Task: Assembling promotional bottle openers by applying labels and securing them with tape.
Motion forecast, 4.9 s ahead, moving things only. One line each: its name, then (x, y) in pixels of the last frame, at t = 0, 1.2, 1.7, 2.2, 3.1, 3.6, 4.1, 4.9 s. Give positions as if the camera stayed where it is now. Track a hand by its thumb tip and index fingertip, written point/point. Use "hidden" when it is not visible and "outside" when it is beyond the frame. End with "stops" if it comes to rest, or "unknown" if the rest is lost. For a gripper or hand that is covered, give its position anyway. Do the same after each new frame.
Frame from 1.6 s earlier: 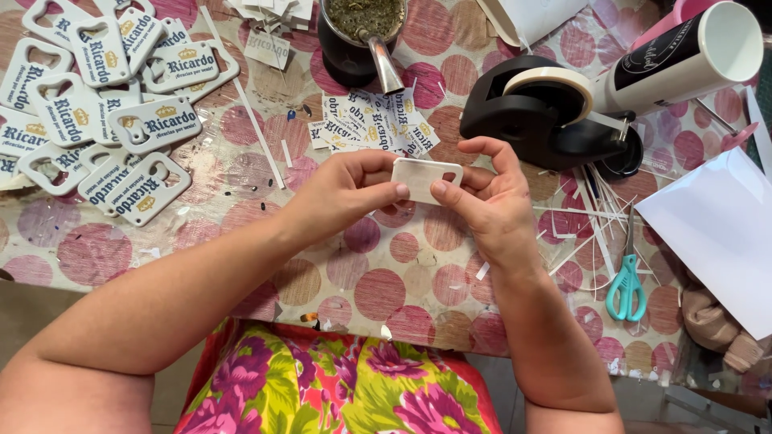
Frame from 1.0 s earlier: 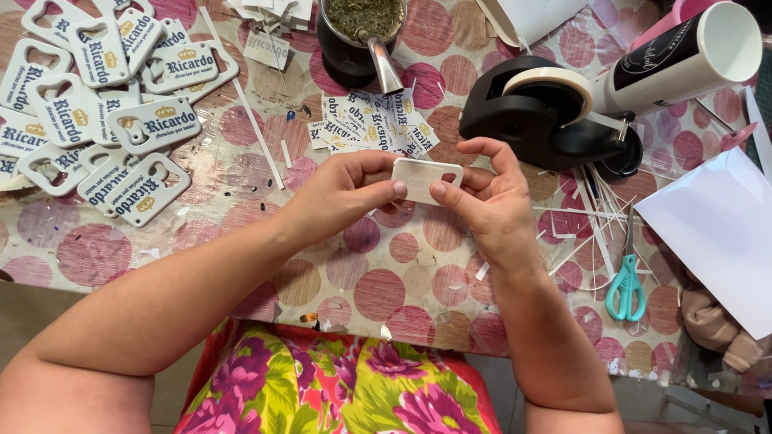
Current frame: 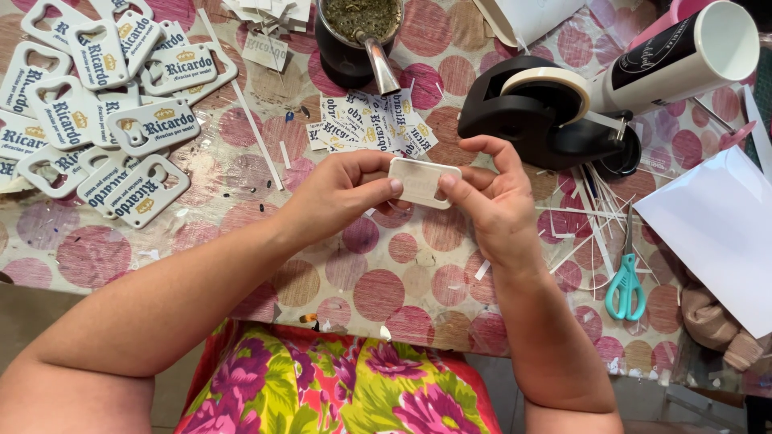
white bottle opener: (425, 182) (426, 183) (424, 183) (424, 183) (426, 187) (428, 190) (447, 193) hidden
small Ricardo paper label: (415, 182) (416, 183) (413, 183) (417, 185) (420, 187) (421, 190) (443, 193) hidden
left hand: (398, 186)/(412, 173) (400, 189)/(416, 173) (390, 162)/(414, 173) (400, 183)/(411, 177) (405, 184)/(414, 180) (406, 185)/(414, 181) (435, 198)/(437, 192) (581, 130)/(575, 120)
right hand: (444, 178)/(464, 144) (433, 185)/(460, 146) (433, 185)/(460, 145) (429, 185)/(457, 144) (430, 190)/(458, 146) (432, 193)/(460, 149) (468, 195)/(487, 145) (639, 125)/(648, 145)

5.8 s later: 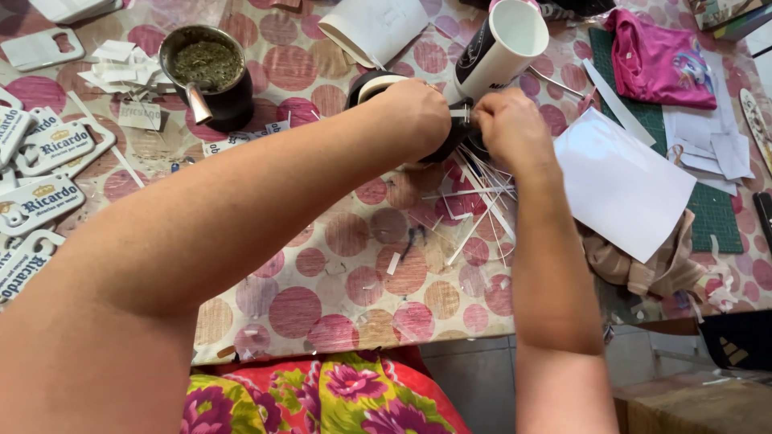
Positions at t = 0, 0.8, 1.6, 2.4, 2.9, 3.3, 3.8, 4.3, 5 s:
white bottle opener: hidden (340, 157) (333, 161) (343, 165) (344, 167) (336, 173) (331, 172) (323, 169) (33, 250)
small Ricardo paper label: hidden (333, 161) (324, 166) hidden hidden (327, 173) (323, 175) (310, 169) (139, 58)
small piece of tape: hidden (366, 163) (358, 163) (366, 164) (366, 165) (348, 159) (339, 153) (339, 156) hidden
left hand: (434, 134)/(421, 139) (341, 168)/(340, 173) (337, 169)/(336, 166) (339, 174)/(345, 171) (341, 180)/(347, 177) (342, 175)/(345, 181) (338, 175)/(337, 183) (338, 178)/(339, 184) (158, 249)/(165, 249)
right hand: (476, 121)/(476, 123) (363, 175)/(374, 154) (358, 168)/(358, 167) (358, 168)/(357, 170) (357, 170)/(365, 173) (344, 179)/(377, 157) (344, 195)/(355, 175) (338, 184)/(336, 163) (356, 219)/(352, 186)

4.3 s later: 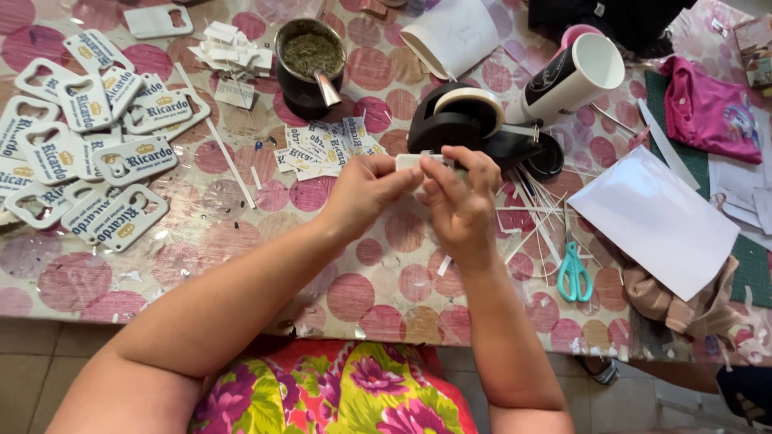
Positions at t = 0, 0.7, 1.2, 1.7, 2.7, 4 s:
white bottle opener: (423, 164) (231, 198) outside outside stops
dark mate cup with metal straw: (310, 68) (310, 68) (310, 68) (310, 68) (355, 99) (386, 160)
small Ricardo paper label: (411, 163) (266, 49) outside outside stops
left hand: (419, 176)/(416, 182) (281, 215)/(285, 216) outside (241, 59)/outside (358, 147)/(334, 55) (376, 219)/(382, 114)
right hand: (425, 181)/(426, 161) (441, 215)/(437, 185) (439, 200)/(436, 179) (431, 210)/(430, 186) (413, 222)/(416, 192) (412, 238)/(421, 222)

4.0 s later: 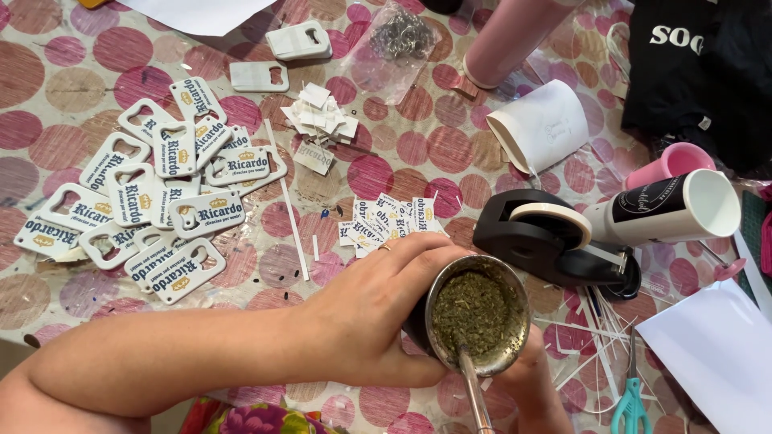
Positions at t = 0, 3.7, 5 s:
dark mate cup with metal straw: (468, 313) (388, 143) (388, 143)
left hand: (439, 367)/(473, 258) (197, 301)/(173, 249) (400, 268)/(403, 242)
right hand: (459, 348)/(471, 330) outside (415, 291)/(415, 271)

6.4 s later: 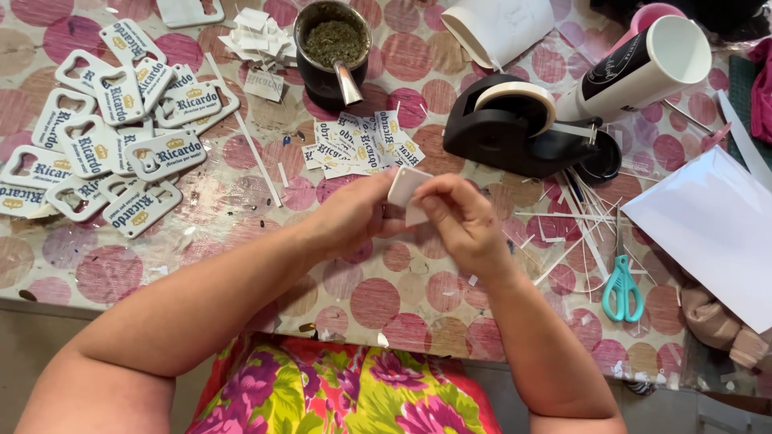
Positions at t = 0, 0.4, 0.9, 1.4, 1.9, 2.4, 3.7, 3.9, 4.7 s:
white bottle opener: (409, 189) (417, 193) (415, 190) (416, 185) (423, 176) stops
small Ricardo paper label: (417, 210) (442, 180) (417, 197) (451, 183) (419, 183) stops
left hand: (395, 176)/(422, 179) (407, 188)/(423, 175) (416, 204)/(426, 175) (390, 178)/(407, 168) (401, 190)/(418, 153) (406, 190)/(417, 158) (402, 187)/(415, 163) (404, 193)/(416, 164) (405, 187)/(415, 164)
right hand: (427, 200)/(418, 194) (443, 183)/(470, 153) (418, 198)/(428, 171) (454, 178)/(459, 150) (432, 182)/(439, 169) (432, 183)/(444, 164) (424, 192)/(456, 163) stops

